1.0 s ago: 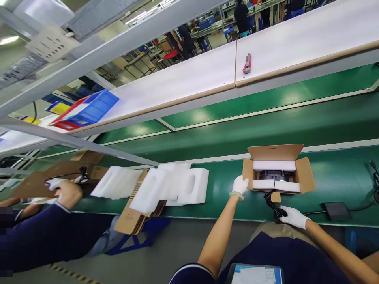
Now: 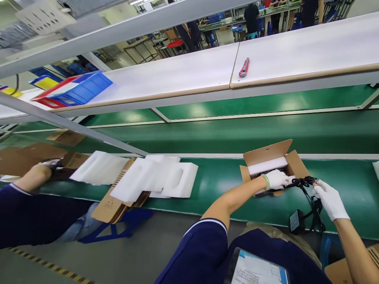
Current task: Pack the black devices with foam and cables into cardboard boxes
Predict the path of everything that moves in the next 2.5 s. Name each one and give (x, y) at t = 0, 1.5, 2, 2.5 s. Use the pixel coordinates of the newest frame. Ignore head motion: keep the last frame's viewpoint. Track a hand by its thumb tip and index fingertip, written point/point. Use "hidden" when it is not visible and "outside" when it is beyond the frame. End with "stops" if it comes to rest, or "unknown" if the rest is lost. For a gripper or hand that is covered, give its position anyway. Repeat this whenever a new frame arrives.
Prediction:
brown cardboard box with printed lid: (272, 170) hidden hidden (290, 178)
black power adapter with cables: (304, 204) (311, 179) (301, 173) (314, 177)
right hand: (313, 185)/(312, 182) (305, 172)/(296, 173) (293, 182)/(288, 184) (297, 181)/(290, 180)

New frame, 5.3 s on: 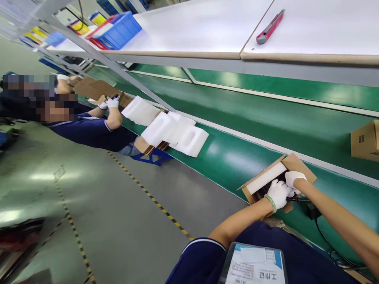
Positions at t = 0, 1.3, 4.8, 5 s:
black power adapter with cables: (308, 205) (253, 186) hidden (281, 192)
left hand: (286, 199)/(289, 192) (237, 191)/(252, 178) (261, 218)/(259, 219) (255, 213)/(255, 214)
right hand: (286, 182)/(288, 185) (255, 198)/(257, 183) unknown

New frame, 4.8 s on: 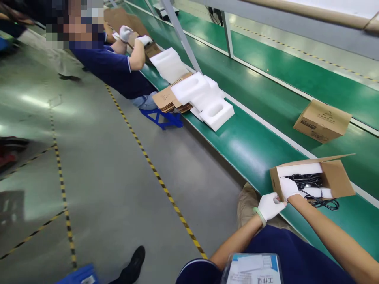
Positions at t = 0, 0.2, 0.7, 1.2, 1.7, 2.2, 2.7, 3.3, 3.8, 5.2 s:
brown cardboard box with printed lid: (309, 181) (307, 181) (299, 176) (306, 178) (306, 178) (306, 178) (306, 178) (306, 178) (312, 180) (304, 181)
black power adapter with cables: hidden (308, 188) (314, 196) (315, 189) (302, 182) (298, 181) (296, 178) (295, 179) (310, 183) hidden
left hand: (285, 205)/(280, 206) (279, 199)/(277, 199) (302, 203)/(304, 188) (310, 195)/(314, 192) (303, 184)/(298, 179) (306, 189)/(308, 180) (291, 182)/(295, 169) (290, 184)/(295, 171) (299, 188)/(302, 178) (307, 203)/(309, 189)

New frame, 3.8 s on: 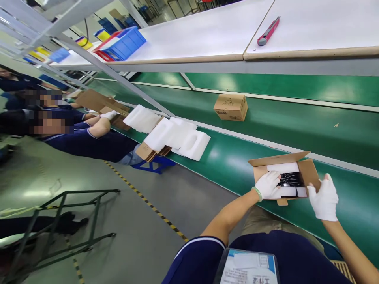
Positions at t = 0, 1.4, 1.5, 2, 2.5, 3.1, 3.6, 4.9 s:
brown cardboard box with printed lid: (285, 178) (281, 180) (281, 181) (281, 180) (282, 189) (283, 187) stops
left hand: (280, 188)/(281, 177) (293, 199)/(292, 185) (292, 200)/(290, 187) (292, 197)/(292, 180) (273, 198)/(272, 189) (265, 203)/(262, 193) (265, 202)/(262, 196) (285, 206)/(272, 196)
right hand: (305, 184)/(316, 173) (269, 176)/(271, 171) (266, 176)/(267, 171) (303, 170)/(297, 165) (306, 200)/(309, 196) (307, 197)/(307, 190) (309, 194)/(303, 187) (289, 205)/(283, 200)

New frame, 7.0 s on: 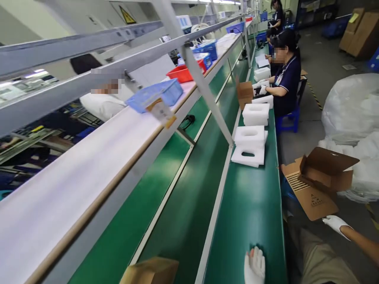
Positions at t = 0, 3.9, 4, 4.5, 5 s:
left hand: (247, 254)/(250, 248) outside outside outside outside

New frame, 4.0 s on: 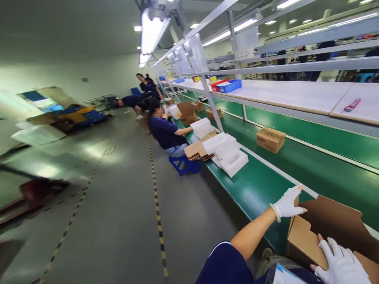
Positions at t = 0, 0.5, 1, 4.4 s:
brown cardboard box with printed lid: (329, 235) (341, 240) (331, 240) (336, 234)
left hand: (309, 217)/(304, 187) (323, 219)/(324, 203) (316, 210)/(313, 191) (295, 199)/(296, 204)
right hand: (315, 261)/(319, 242) outside (353, 240)/(367, 235) outside

